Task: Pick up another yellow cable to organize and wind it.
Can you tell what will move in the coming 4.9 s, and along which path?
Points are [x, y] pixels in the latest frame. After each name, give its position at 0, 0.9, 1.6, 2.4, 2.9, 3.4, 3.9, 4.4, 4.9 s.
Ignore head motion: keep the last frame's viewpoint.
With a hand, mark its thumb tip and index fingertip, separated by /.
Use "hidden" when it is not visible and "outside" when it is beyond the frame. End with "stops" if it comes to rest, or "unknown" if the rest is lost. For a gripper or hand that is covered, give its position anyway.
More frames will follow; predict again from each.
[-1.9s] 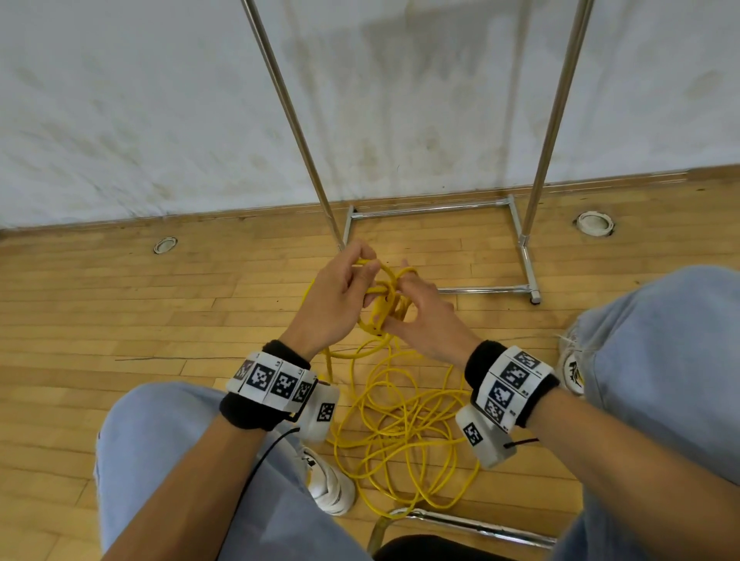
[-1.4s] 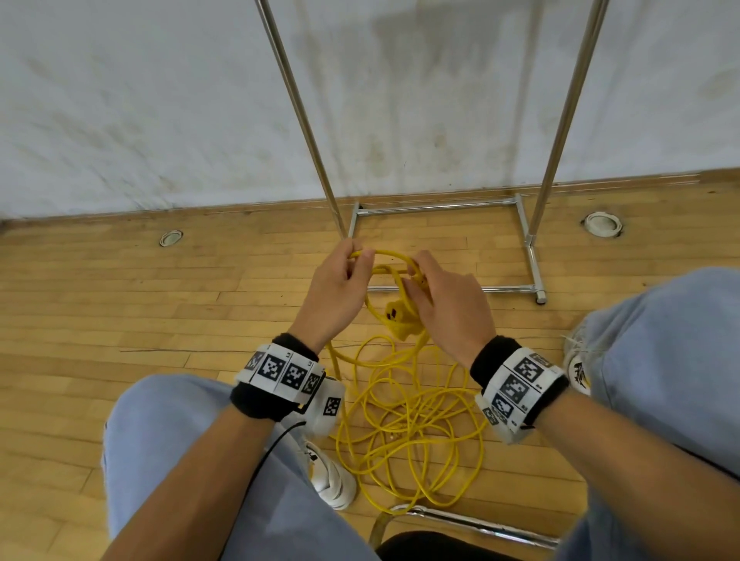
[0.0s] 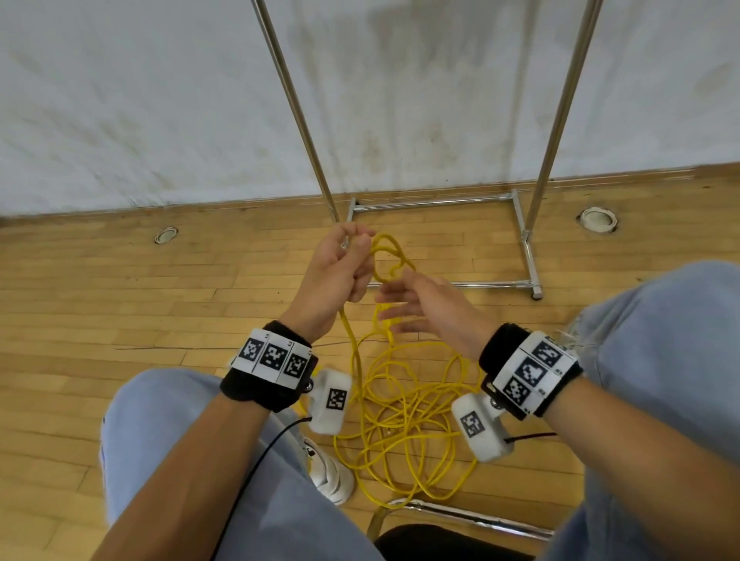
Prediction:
long yellow extension cord: [393, 372] [402, 369] [409, 379] [411, 380] [409, 376] [410, 372] [409, 387] [409, 386] [412, 381]
left hand: [366, 238]/[371, 237] [402, 285]/[400, 298] [385, 273]/[402, 275] [382, 265]/[395, 278] [352, 256]/[379, 272] [322, 253]/[339, 273] [365, 285]/[355, 278] [392, 304]/[388, 320] [391, 271]/[378, 279]
right hand: [401, 268]/[381, 296] [414, 248]/[413, 260] [395, 302]/[407, 304] [408, 273]/[396, 290] [416, 254]/[393, 269] [410, 249]/[394, 265] [404, 271]/[399, 290] [413, 267]/[400, 283] [424, 243]/[428, 261]

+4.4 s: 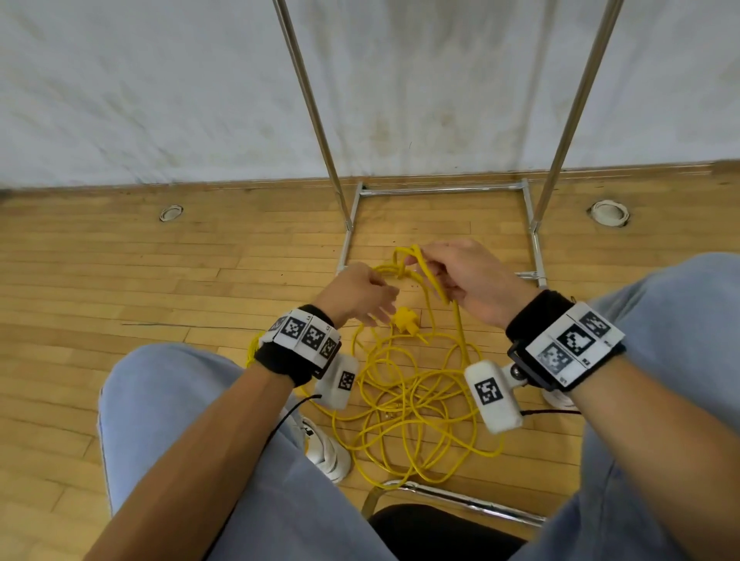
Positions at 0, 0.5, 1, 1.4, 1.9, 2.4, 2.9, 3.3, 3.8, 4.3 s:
long yellow extension cord: [409, 370] [413, 366] [415, 351] [431, 351] [427, 348] [413, 348] [413, 352] [409, 349] [396, 348] [408, 352]
left hand: [396, 288]/[391, 304] [396, 255]/[383, 262] [412, 265]/[419, 278] [416, 251]/[423, 271] [368, 206]/[358, 181] [378, 215]/[383, 218] [345, 206]/[346, 212] [292, 169]/[313, 179] [280, 166]/[297, 168] [335, 224]/[337, 171]
right hand: [420, 251]/[405, 266] [432, 226]/[435, 245] [434, 209]/[442, 235] [415, 232]/[425, 262] [415, 231]/[417, 267] [406, 247]/[413, 275] [400, 250]/[398, 272] [404, 267]/[402, 270] [373, 294]/[373, 291] [401, 248]/[404, 259]

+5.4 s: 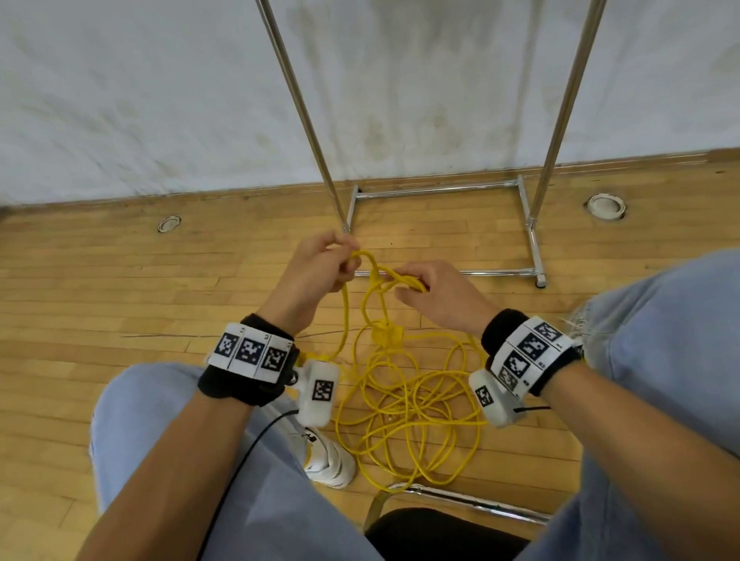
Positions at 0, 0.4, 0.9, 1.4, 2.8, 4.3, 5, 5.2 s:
long yellow extension cord: [398, 363] [400, 358] [385, 358] [387, 363] [405, 374] [413, 367] stops
left hand: [345, 252]/[355, 250] [325, 188]/[331, 187] [329, 195]/[332, 194] [294, 185]/[301, 184] [391, 262]/[386, 274] [395, 254]/[395, 241] [393, 245]/[421, 263] [397, 257]/[424, 266]
right hand: [393, 289]/[383, 280] [388, 293]/[412, 279] [375, 309]/[373, 300] [377, 345]/[388, 359] [402, 264]/[402, 261] [425, 223]/[409, 255] [438, 227]/[419, 245] [434, 221]/[421, 236]

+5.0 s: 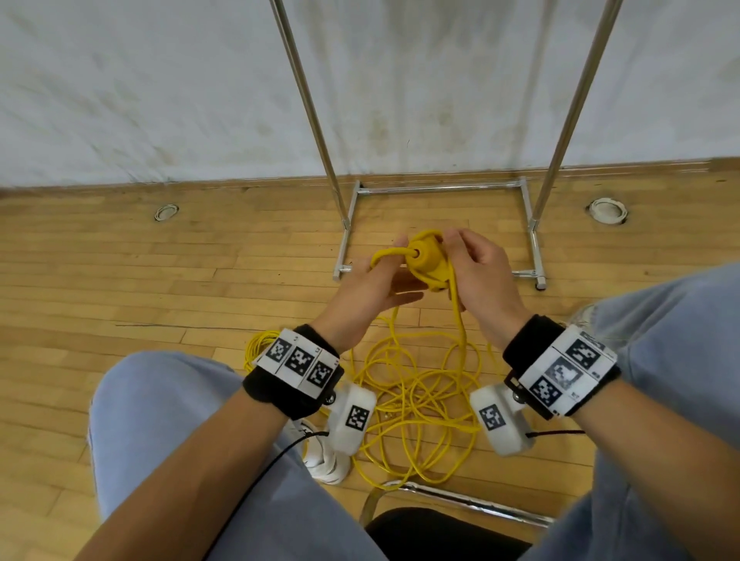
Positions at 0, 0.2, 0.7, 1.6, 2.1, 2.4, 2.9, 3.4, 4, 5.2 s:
left hand: [402, 242]/[429, 261] [406, 254]/[432, 264] [411, 262]/[413, 245] [416, 263]/[434, 267] [422, 283]/[433, 277] [408, 266]/[413, 253] [396, 271]/[405, 229] [399, 242]/[399, 241] [418, 259]/[416, 262] [416, 265]/[427, 274]
right hand: [448, 225]/[428, 242] [445, 219]/[430, 233] [438, 233]/[412, 247] [450, 225]/[441, 239] [448, 231]/[435, 261] [433, 233]/[416, 247] [433, 228]/[413, 223] [437, 235]/[421, 246] [446, 264]/[431, 265] [448, 224]/[443, 218]

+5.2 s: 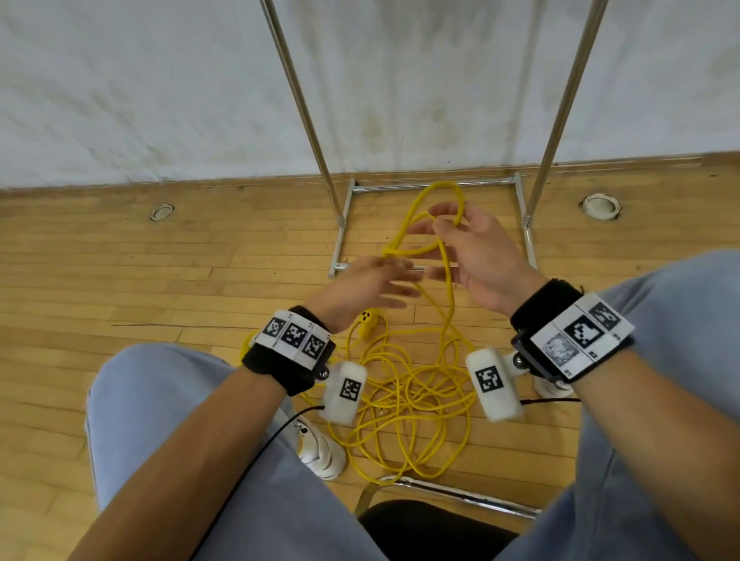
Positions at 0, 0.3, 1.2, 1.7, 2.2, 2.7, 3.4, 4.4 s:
long yellow extension cord: [414, 356] [403, 364] [397, 370] [391, 371] [401, 365] [396, 361] [390, 358] [389, 357]
left hand: [404, 260]/[416, 270] [366, 219]/[389, 226] [382, 260]/[394, 284] [340, 246]/[351, 250] [402, 247]/[398, 275] [374, 249]/[368, 278] [385, 230]/[373, 234] [367, 253]/[373, 249]
right hand: [434, 219]/[429, 214] [410, 273]/[406, 297] [396, 292]/[376, 271] [385, 323]/[373, 319] [409, 246]/[394, 254] [469, 222]/[460, 223] [421, 240]/[416, 243] [405, 242]/[394, 266]

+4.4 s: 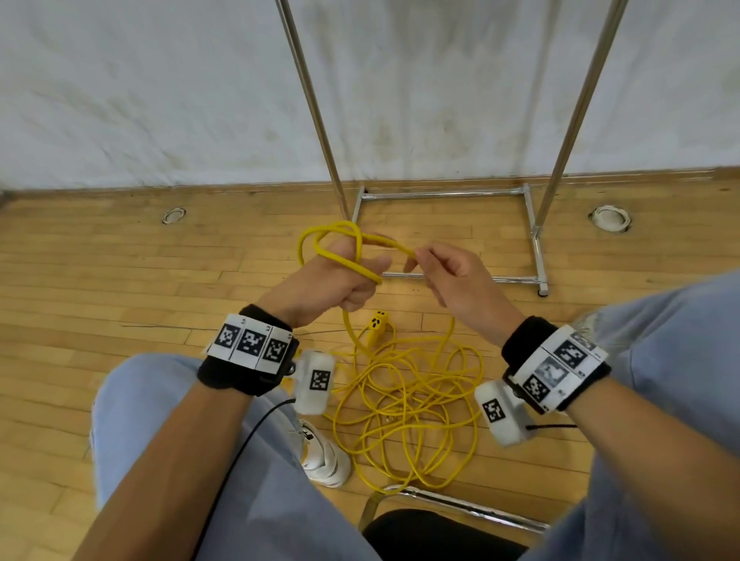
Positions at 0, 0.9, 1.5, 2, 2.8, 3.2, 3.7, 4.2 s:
long yellow extension cord: [402, 364] [418, 367] [409, 374] [403, 369] [404, 371] [398, 358] [414, 379] [410, 379]
left hand: [383, 260]/[388, 257] [382, 240]/[376, 227] [396, 265]/[407, 258] [313, 234]/[315, 218] [406, 268]/[405, 262] [280, 206]/[294, 218] [440, 300]/[440, 282] [444, 303]/[445, 279]
right hand: [420, 250]/[408, 274] [439, 237]/[445, 262] [402, 273]/[409, 289] [414, 290]/[412, 309] [438, 261]/[429, 281] [410, 304]/[406, 322] [433, 270]/[421, 285] [440, 266]/[433, 285]

